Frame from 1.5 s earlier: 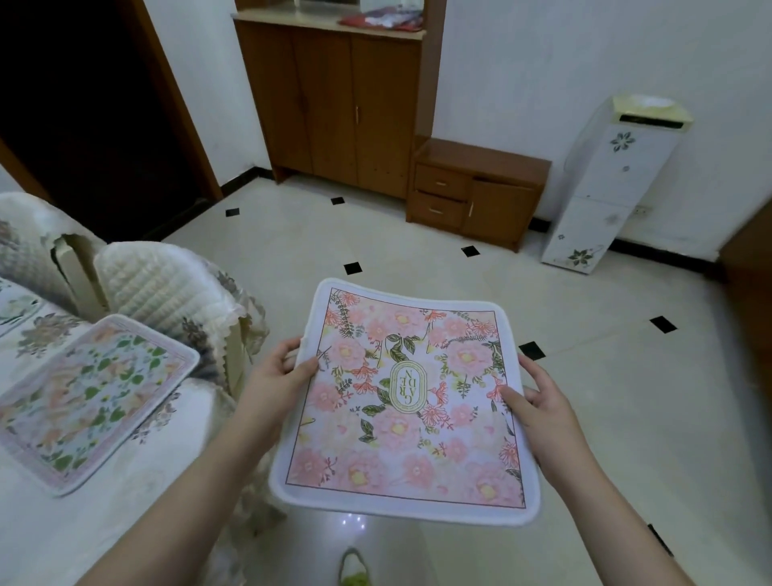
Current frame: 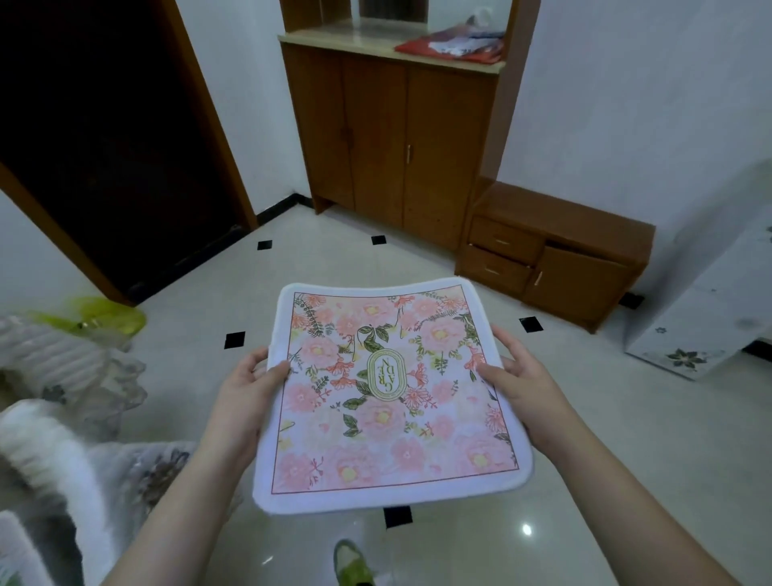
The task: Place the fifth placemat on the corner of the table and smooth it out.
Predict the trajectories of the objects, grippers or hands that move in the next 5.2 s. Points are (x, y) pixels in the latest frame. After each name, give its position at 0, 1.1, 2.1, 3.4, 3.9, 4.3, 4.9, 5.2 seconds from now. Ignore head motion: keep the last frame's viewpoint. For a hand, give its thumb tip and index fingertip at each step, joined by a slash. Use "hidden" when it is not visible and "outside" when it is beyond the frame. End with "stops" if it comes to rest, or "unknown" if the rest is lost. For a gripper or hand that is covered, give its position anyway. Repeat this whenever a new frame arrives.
pink floral placemat: (388, 389) (264, 243) (131, 230) outside outside outside outside outside
left hand: (288, 361)/(286, 350) (187, 234)/(182, 230) (48, 227)/(42, 227) outside outside outside outside outside
right hand: (474, 367)/(479, 326) (309, 206)/(304, 187) (163, 184)/(158, 172) (12, 187)/(1, 180) outside outside outside outside

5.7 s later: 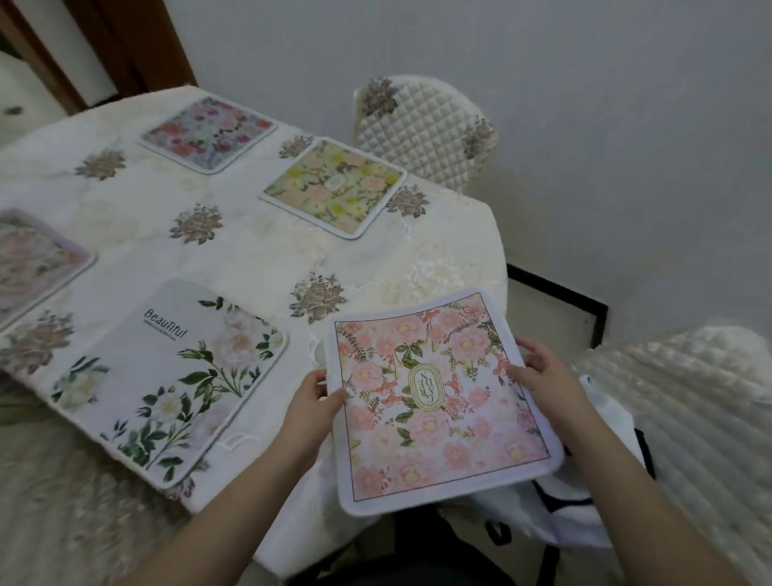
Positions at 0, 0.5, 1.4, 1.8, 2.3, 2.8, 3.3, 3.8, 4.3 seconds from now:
pink floral placemat: (432, 396) (418, 335) (411, 329) stops
left hand: (344, 387)/(338, 373) (357, 372)/(348, 363) (356, 372)/(345, 393) (361, 342)/(349, 325) (362, 330)/(342, 310) (342, 338)/(317, 316) (367, 337)/(341, 319) (370, 361)/(352, 336) (341, 348)/(322, 325)
right hand: (506, 361)/(509, 337) (449, 278)/(446, 263) (441, 278)/(430, 260) (388, 305)/(376, 293) (361, 317)/(347, 299) (389, 277)/(385, 255) (376, 301)/(366, 280) (398, 322)/(386, 301) (441, 291)/(440, 271)

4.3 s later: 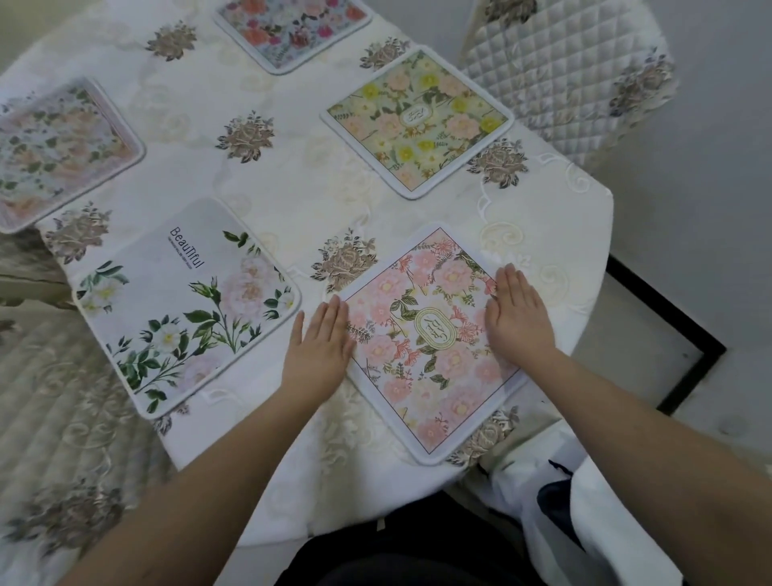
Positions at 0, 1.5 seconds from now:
left hand: (350, 335)/(339, 300) (367, 329)/(354, 292)
right hand: (496, 300)/(505, 271) (468, 324)/(489, 293)

